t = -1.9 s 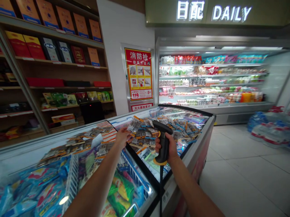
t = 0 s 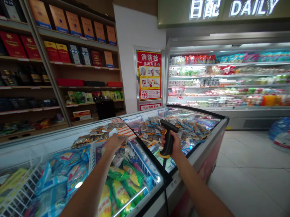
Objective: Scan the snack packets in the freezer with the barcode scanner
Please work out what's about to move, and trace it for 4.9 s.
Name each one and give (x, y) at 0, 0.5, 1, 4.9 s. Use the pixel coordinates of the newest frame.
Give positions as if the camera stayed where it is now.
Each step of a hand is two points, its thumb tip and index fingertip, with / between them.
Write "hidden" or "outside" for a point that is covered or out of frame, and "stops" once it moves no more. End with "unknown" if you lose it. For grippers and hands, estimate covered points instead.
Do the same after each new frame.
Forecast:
black and yellow barcode scanner: (169, 138) (160, 140) (162, 142) hidden
clear snack packet with orange edges: (121, 138) (133, 129) (133, 129) hidden
left hand: (124, 139)/(119, 137) (131, 130)/(131, 126) (131, 130)/(131, 126) (123, 141)/(118, 139)
right hand: (170, 131)/(165, 132) (161, 132)/(156, 134) (162, 133)/(156, 136) unknown

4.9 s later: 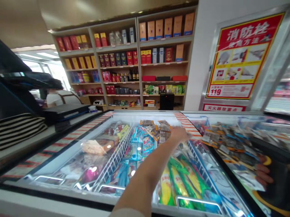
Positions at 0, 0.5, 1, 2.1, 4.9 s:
black and yellow barcode scanner: hidden hidden (282, 175) outside (260, 170)
clear snack packet with orange edges: hidden (184, 137) (218, 128) (222, 131) hidden
left hand: (190, 135)/(183, 131) (189, 142)/(184, 133) (217, 130)/(216, 123) (219, 134)/(219, 126) (205, 128)/(201, 121)

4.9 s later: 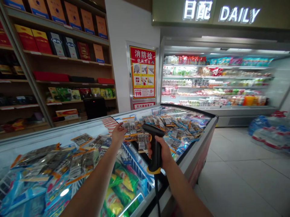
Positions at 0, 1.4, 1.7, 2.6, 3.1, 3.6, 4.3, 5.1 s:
black and yellow barcode scanner: (155, 148) (168, 144) (168, 144) (160, 149) (153, 151) (159, 149) stops
clear snack packet with orange edges: hidden (133, 125) (143, 128) hidden hidden hidden hidden hidden
clear snack packet with orange edges: (88, 162) (88, 162) (88, 162) (88, 162) (92, 166) (129, 146) (129, 142) (135, 128)
left hand: (128, 130)/(124, 123) (136, 128)/(129, 121) (147, 134)/(142, 124) (86, 149)/(86, 146) (94, 148)/(92, 147) (129, 137)/(121, 134) (128, 142)/(125, 140) (130, 129)/(130, 126)
right hand: (155, 136)/(149, 139) (170, 135)/(165, 137) (169, 135)/(165, 137) (161, 138)/(156, 140) (153, 140)/(147, 143) (160, 138)/(154, 140) stops

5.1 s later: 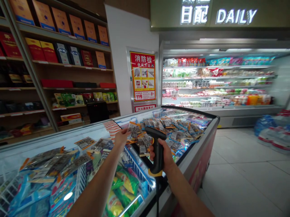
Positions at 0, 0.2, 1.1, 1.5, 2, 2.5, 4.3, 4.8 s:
black and yellow barcode scanner: (157, 150) (163, 147) (180, 144) (172, 144) (153, 145) (152, 149) (162, 149) (154, 152)
clear snack packet with orange edges: (135, 130) (135, 129) (144, 127) hidden hidden hidden hidden hidden
clear snack packet with orange edges: hidden hidden hidden hidden (103, 145) (114, 129) hidden hidden
left hand: (130, 132)/(130, 128) (131, 130)/(132, 127) (147, 128)/(143, 125) (132, 132)/(128, 128) (106, 145)/(102, 145) (119, 129)/(115, 128) (117, 139)/(116, 130) unknown
right hand: (158, 139)/(152, 142) (165, 137)/(159, 139) (182, 136)/(178, 137) (174, 135)/(169, 137) (155, 135)/(150, 138) (153, 138)/(148, 141) (162, 138)/(157, 141) (154, 142)/(149, 145)

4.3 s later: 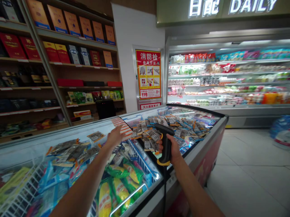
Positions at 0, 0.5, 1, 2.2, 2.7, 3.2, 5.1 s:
black and yellow barcode scanner: (165, 144) (158, 146) (148, 146) (162, 142) (161, 143) (167, 140) (164, 136)
clear snack packet with orange edges: hidden hidden (103, 146) (139, 126) (136, 127) hidden hidden
right hand: (166, 134)/(162, 137) (158, 137)/(153, 140) (147, 135)/(143, 139) (161, 129)/(156, 134) (160, 130)/(156, 135) (167, 128)/(163, 132) (164, 125)/(160, 130)

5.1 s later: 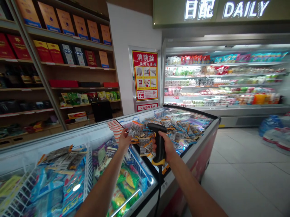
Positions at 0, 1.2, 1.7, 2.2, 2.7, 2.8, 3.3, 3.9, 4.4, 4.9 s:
black and yellow barcode scanner: (159, 143) (184, 139) (170, 141) (156, 141) (160, 142) (160, 143) (164, 142) (169, 142) (167, 143) (165, 144)
clear snack packet with orange edges: hidden hidden hidden hidden (108, 154) (109, 153) (136, 129) (142, 129) stops
dark snack packet with orange edges: (56, 154) (56, 154) (56, 154) (74, 150) (89, 146) stops
right hand: (159, 132)/(155, 136) (184, 131)/(181, 134) (170, 133)/(167, 136) (155, 133)/(153, 136) (158, 133)/(156, 136) (159, 133)/(156, 137) (164, 131)/(160, 136) (168, 131)/(164, 135) (166, 131)/(161, 136) (164, 130)/(160, 136)

